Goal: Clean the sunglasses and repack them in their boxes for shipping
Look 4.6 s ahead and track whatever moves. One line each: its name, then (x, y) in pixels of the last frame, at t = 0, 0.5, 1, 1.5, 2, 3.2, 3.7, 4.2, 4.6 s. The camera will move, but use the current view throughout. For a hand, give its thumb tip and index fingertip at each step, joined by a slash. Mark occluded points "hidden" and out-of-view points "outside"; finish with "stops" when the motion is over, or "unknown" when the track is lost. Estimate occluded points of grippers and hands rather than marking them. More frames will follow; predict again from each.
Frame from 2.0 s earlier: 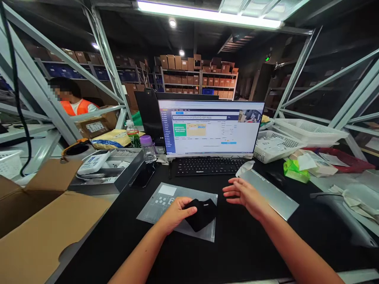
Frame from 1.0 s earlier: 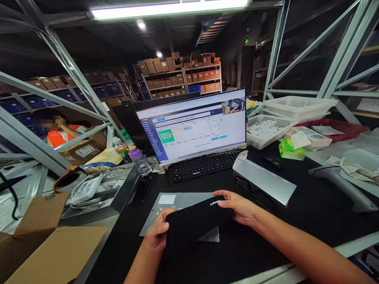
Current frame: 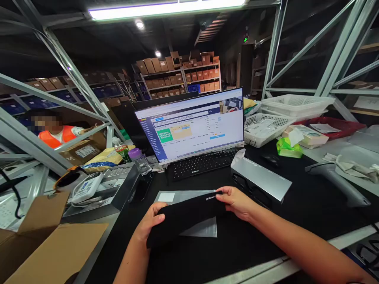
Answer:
black fabric sleeve with white logo: (187, 217) (238, 188) (240, 183) (226, 192) (226, 189) (193, 126) (190, 108) (205, 141) (202, 181)
frosted Wakening zip bag: (182, 201) (182, 201) (177, 214) (175, 219) (169, 218) (191, 252) (195, 254) outside (202, 261)
left hand: (165, 213)/(167, 213) (205, 200)/(201, 201) (214, 204)/(209, 207) (214, 208)/(211, 203) (214, 203)/(213, 197) (186, 184)/(198, 175) (189, 184)/(200, 174) (190, 187)/(200, 181) (186, 180)/(194, 174)
right hand: (214, 198)/(216, 194) (237, 166)/(235, 163) (249, 152)/(244, 153) (225, 161)/(223, 161) (222, 163)/(222, 162) (169, 64)/(179, 71) (150, 34)/(166, 41) (188, 87)/(184, 84) (190, 148)/(188, 143)

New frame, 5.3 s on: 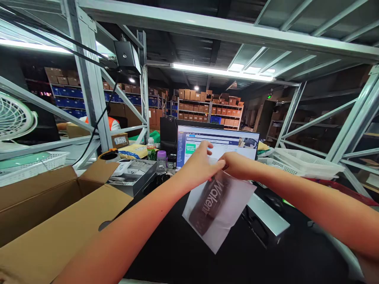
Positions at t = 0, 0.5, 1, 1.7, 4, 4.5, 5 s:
black fabric sleeve with white logo: (208, 204) (208, 225) (199, 221) (201, 233) hidden hidden (157, 209)
frosted Wakening zip bag: (217, 207) (214, 223) (203, 219) (202, 229) hidden hidden (158, 207)
outer box sleeve with sunglasses print: (266, 220) (266, 220) (266, 220) (266, 220) (266, 220) (266, 220) (255, 209)
left hand: (220, 166)/(211, 149) (213, 196)/(210, 194) (198, 194)/(197, 194) (184, 196)/(182, 202) unknown
right hand: (220, 175)/(221, 180) (213, 186)/(218, 193) (206, 188)/(203, 183) (198, 206)/(196, 203) (187, 202)/(190, 200) (201, 206)/(200, 201) (267, 230)/(267, 203)

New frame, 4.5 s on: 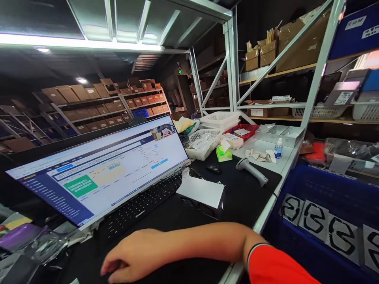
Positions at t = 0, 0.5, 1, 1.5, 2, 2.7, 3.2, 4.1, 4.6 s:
outer box sleeve with sunglasses print: (201, 196) (195, 200) (150, 261) (151, 253) (155, 256) (150, 255) (132, 277) outside outside
inner box tray: hidden hidden hidden hidden hidden (189, 205) (189, 214) (185, 220) (188, 231)
right hand: outside/(107, 279) (210, 213)/(202, 184) (186, 239)/(155, 255) (175, 210)/(174, 215) (177, 220)/(184, 217) (196, 199)/(198, 198) (203, 202)/(204, 201) (200, 220)/(193, 190) (206, 229)/(199, 196)

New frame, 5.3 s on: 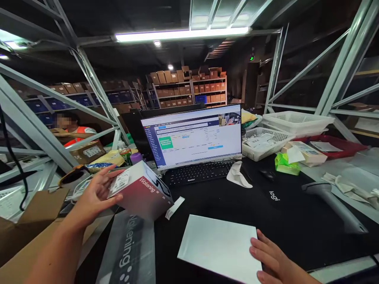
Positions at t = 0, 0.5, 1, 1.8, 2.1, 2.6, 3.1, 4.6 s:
outer box sleeve with sunglasses print: (142, 192) (156, 196) (151, 197) (144, 197) (144, 198) (145, 197) (143, 198) (147, 205)
inner box tray: (219, 248) (219, 261) (204, 263) (199, 260) stops
clear packet with blue and white card: hidden (215, 246) (215, 246) (196, 269) (198, 260) (202, 242) (206, 224) (132, 182)
left hand: (126, 191)/(118, 166) (147, 193)/(143, 174) (142, 198)/(136, 178) (142, 203)/(132, 182) (142, 203)/(131, 182) (141, 202)/(132, 183) (141, 203)/(131, 184) (143, 211)/(124, 188)
right hand: (262, 273)/(251, 274) (262, 283)/outside outside (206, 269)/(194, 280) (213, 260)/(211, 264) (221, 256)/(222, 262) (215, 211)/(216, 213) (148, 169)/(151, 165)

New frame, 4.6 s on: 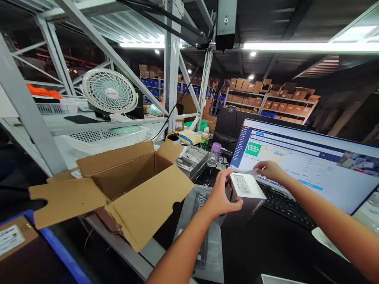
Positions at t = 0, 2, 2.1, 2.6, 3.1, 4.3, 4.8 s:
inner box tray: (281, 280) hidden outside (343, 242) outside stops
black zippered sunglasses case: hidden (363, 250) outside outside (331, 261) (329, 257) outside
clear packet with blue and white card: (246, 171) outside outside hidden hidden hidden hidden
grey cloth pouch: hidden hidden hidden hidden hidden (282, 202) (314, 231)
right hand: (246, 165)/(246, 162) (364, 280)/outside outside outside outside outside outside/(359, 282)

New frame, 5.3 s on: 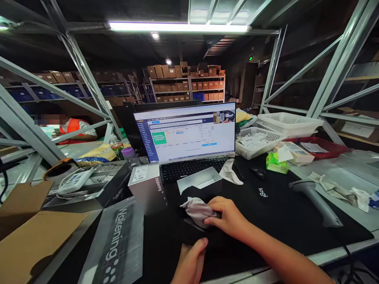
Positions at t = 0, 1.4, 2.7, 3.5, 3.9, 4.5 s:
grey cloth pouch: (198, 211) (206, 220) (195, 214) (183, 204) (188, 200) (184, 205)
black sunglasses: hidden hidden hidden (236, 177) (223, 170) (189, 178)
left hand: (207, 237)/(206, 227) (196, 230)/(197, 202) (178, 208)/(174, 196) (162, 200)/(160, 199) (183, 207)/(173, 187) (181, 180)/(178, 176)
right hand: (203, 224)/(208, 220) (208, 225)/(206, 211) (217, 201)/(212, 200) (250, 169)/(248, 167) (231, 177)/(228, 186) (204, 184)/(198, 177)

